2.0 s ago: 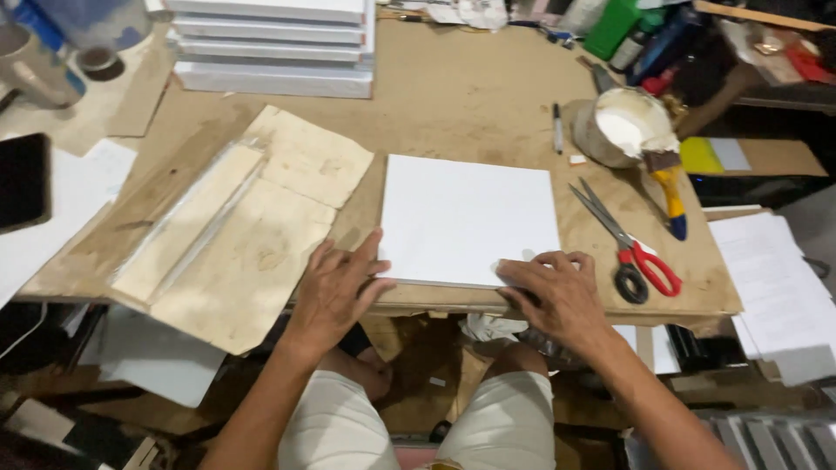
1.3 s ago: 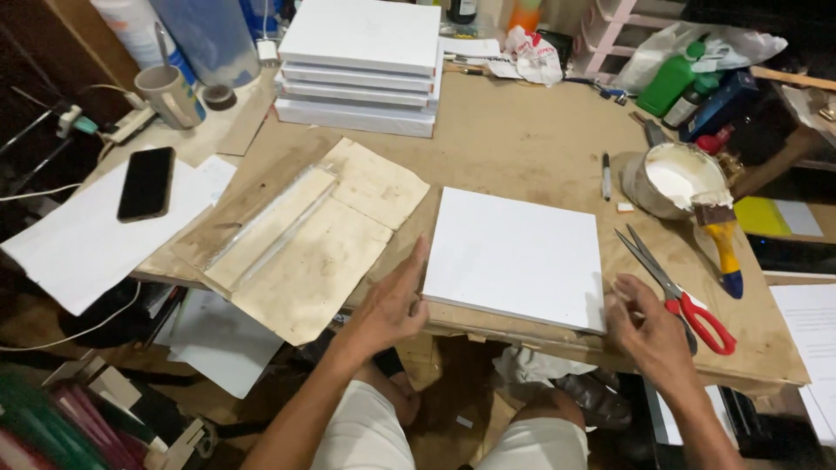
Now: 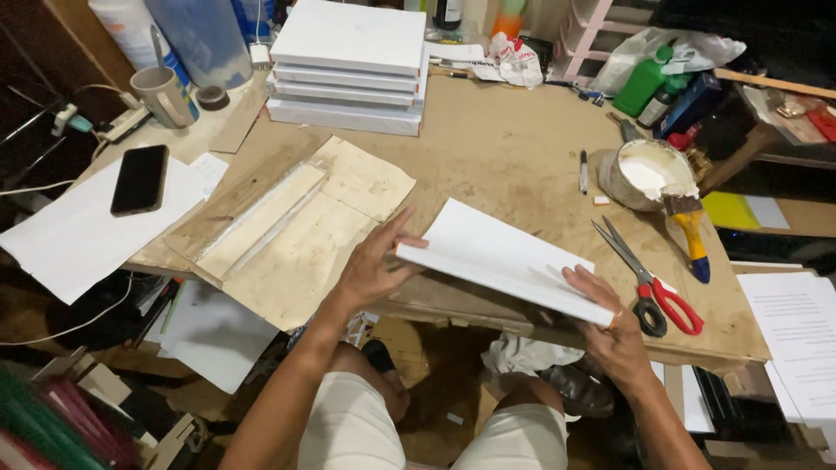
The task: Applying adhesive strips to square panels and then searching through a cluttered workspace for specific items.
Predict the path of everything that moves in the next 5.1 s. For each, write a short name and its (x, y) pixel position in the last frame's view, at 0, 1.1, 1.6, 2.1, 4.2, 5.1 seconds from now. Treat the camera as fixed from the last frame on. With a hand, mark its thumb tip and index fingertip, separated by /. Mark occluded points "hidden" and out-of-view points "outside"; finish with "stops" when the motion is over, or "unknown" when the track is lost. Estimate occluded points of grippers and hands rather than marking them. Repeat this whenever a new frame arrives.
large white book block marked UE: (503, 261) (545, 234) (478, 59) (380, 7) hidden hidden
brown cardboard strip: (673, 389) (673, 389) (673, 389) (673, 389) (673, 389) outside
left hand: (424, 268)/(412, 208) (456, 228)/(439, 189) (383, 84)/(334, 38) unknown
right hand: (566, 312)/(567, 276) (589, 284)/(591, 277) (533, 109)/(594, 68) outside (683, 438)/(690, 445) outside

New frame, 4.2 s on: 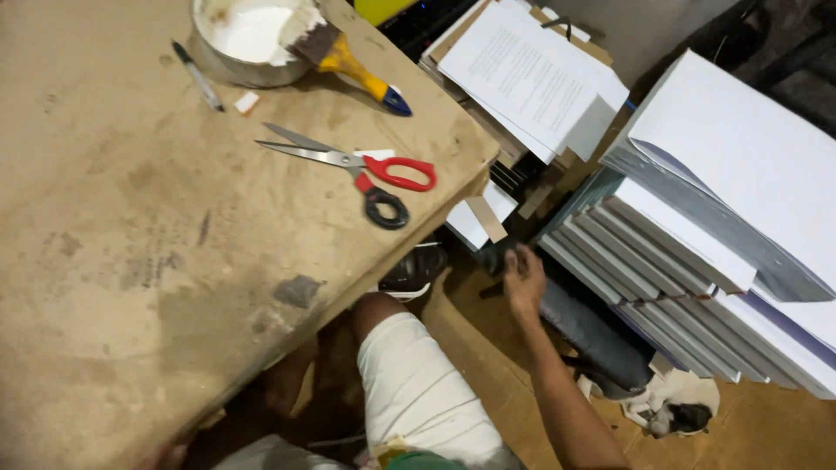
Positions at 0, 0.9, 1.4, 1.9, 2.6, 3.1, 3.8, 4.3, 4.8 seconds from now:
brown cardboard strip: (486, 218) (569, 297) (588, 306) stops
small thick book block with blue spine: (478, 215) (478, 215) (478, 215) (471, 222) (462, 250) (513, 335) (208, 226) (192, 242) (207, 222)
right hand: (511, 248)/(520, 243) (620, 347)/(629, 338) (515, 250)/(518, 247) (467, 239)/(459, 249) (474, 267)/(465, 267) (536, 312)/(507, 258) (274, 250)/(293, 239) (276, 273)/(296, 258) (295, 245)/(302, 237)

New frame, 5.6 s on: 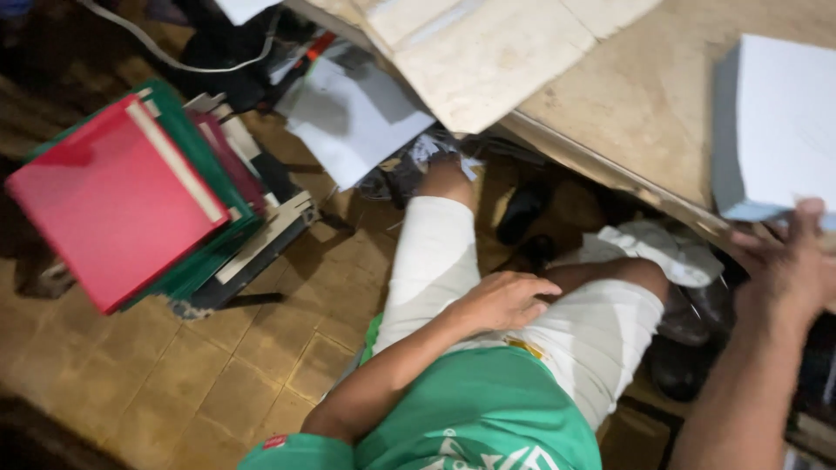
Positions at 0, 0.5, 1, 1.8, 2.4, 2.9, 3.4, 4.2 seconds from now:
blank white paper strip: hidden (576, 219) (572, 221) (793, 200) outside (703, 292) (726, 182) (693, 197)
white paper strip with printed text: hidden hidden hidden hidden hidden hidden (766, 243) (720, 309)
left hand: (540, 306)/(560, 289) (557, 329)/(577, 314) (556, 303)/(559, 286) (707, 189)/(747, 137) (751, 293)/(751, 284) (694, 275)/(712, 281) (665, 165)/(665, 130) (703, 189)/(694, 196)
right hand: (814, 202)/(790, 215) (591, 246)/(589, 257) (567, 238)/(565, 231) (820, 225)/(810, 214) outside (731, 305)/(717, 298) (778, 230)/(783, 220) (763, 236)/(737, 226)

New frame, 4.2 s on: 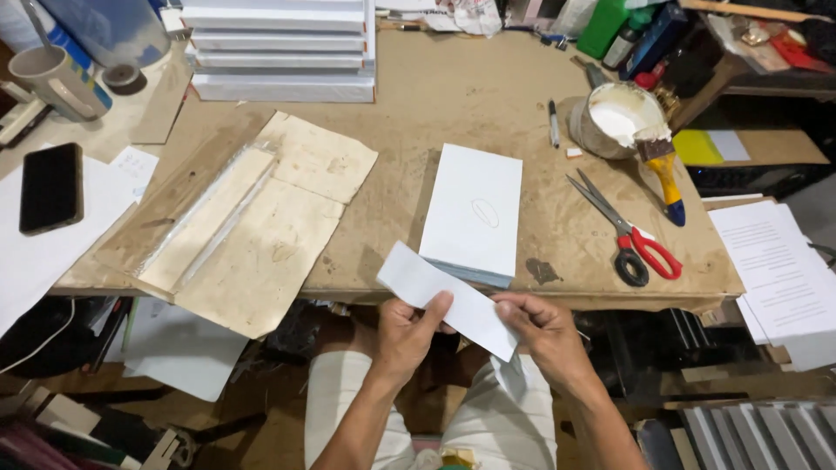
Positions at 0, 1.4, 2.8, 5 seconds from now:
blank white paper strip: (447, 300) (467, 356) (452, 341) hidden
white paper strip with printed text: (509, 376) hidden (476, 392) (529, 144)
left hand: (445, 296)/(449, 298) (471, 346)/(497, 347) (437, 356)/(463, 382) unknown
right hand: (501, 308)/(490, 302) (536, 367)/(567, 340) (503, 357)/(529, 323) (543, 137)/(556, 126)

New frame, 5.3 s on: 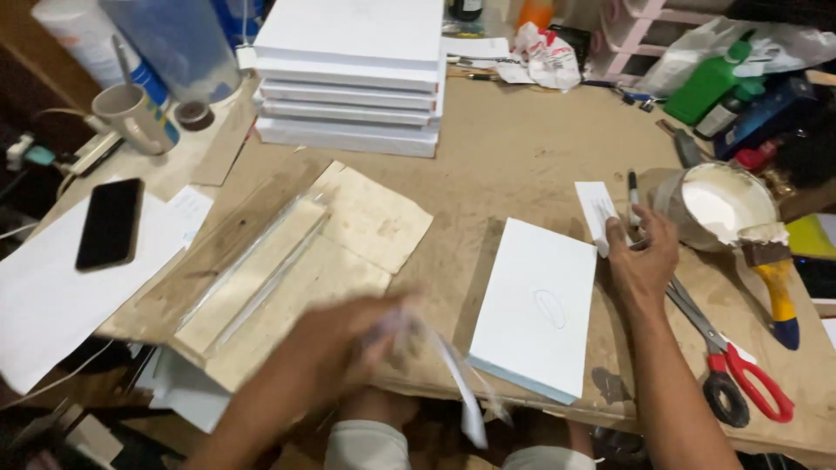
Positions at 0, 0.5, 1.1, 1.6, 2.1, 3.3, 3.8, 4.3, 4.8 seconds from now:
small thick book block with blue spine: (536, 309) (536, 309) (536, 309) (536, 309) (536, 309) (507, 310) (506, 292) (511, 287) (509, 296)
blank white paper strip: (451, 372) (422, 170) stops
white paper strip with printed text: (598, 215) (603, 238) stops
small white headband strip with orange edge: hidden hidden hidden (485, 56) (548, 136) (637, 373) (631, 371) (627, 372) (570, 391)
left hand: (399, 344)/(416, 302) (435, 197)/(441, 178) (445, 202)/(446, 167) (444, 196)/(445, 170) (435, 203)/(448, 189) (530, 338)/(514, 298) (549, 419)/(580, 380) (573, 411)/(594, 374) (579, 413)/(593, 395)
right hand: (614, 222)/(631, 206) (602, 142)/(606, 129) (506, 62)/(507, 39) (506, 53)/(496, 42) (557, 130)/(568, 100) (646, 368)/(671, 341) (668, 369)/(682, 339) (638, 395)/(646, 371) (587, 414)/(595, 386)

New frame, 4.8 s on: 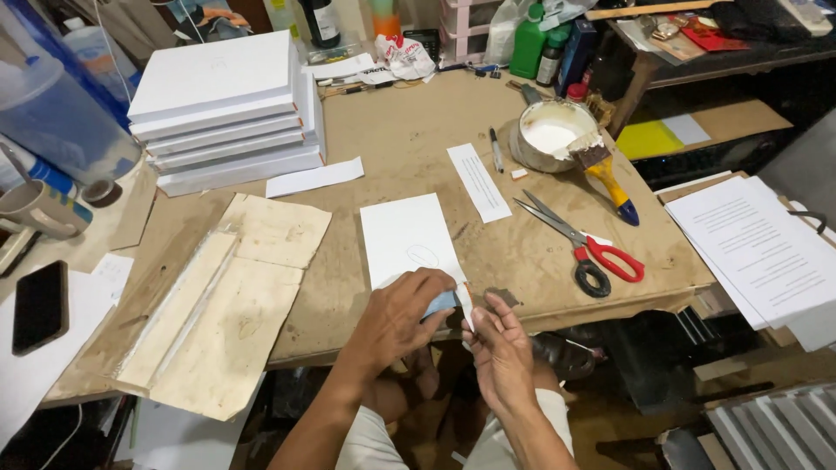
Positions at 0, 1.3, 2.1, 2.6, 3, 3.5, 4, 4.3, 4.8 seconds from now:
small white headband strip with orange edge: (465, 304) (466, 313) (466, 314) (466, 314) (466, 316) (466, 316) (466, 316) (467, 317) (489, 328)
left hand: (449, 307)/(452, 288) (447, 311)/(464, 303) (442, 320)/(464, 309) (443, 315)/(464, 307) (441, 317)/(467, 304) (441, 313)/(469, 304) (445, 310)/(469, 304) (444, 312)/(468, 306) (453, 312)/(458, 297)
right hand: (477, 315)/(488, 296) (476, 321)/(486, 301) (472, 319)/(490, 300) (473, 318)/(491, 300) (474, 319)/(490, 302) (474, 321)/(490, 302) (472, 322)/(489, 300) (474, 319)/(491, 300) (500, 334)/(516, 307)

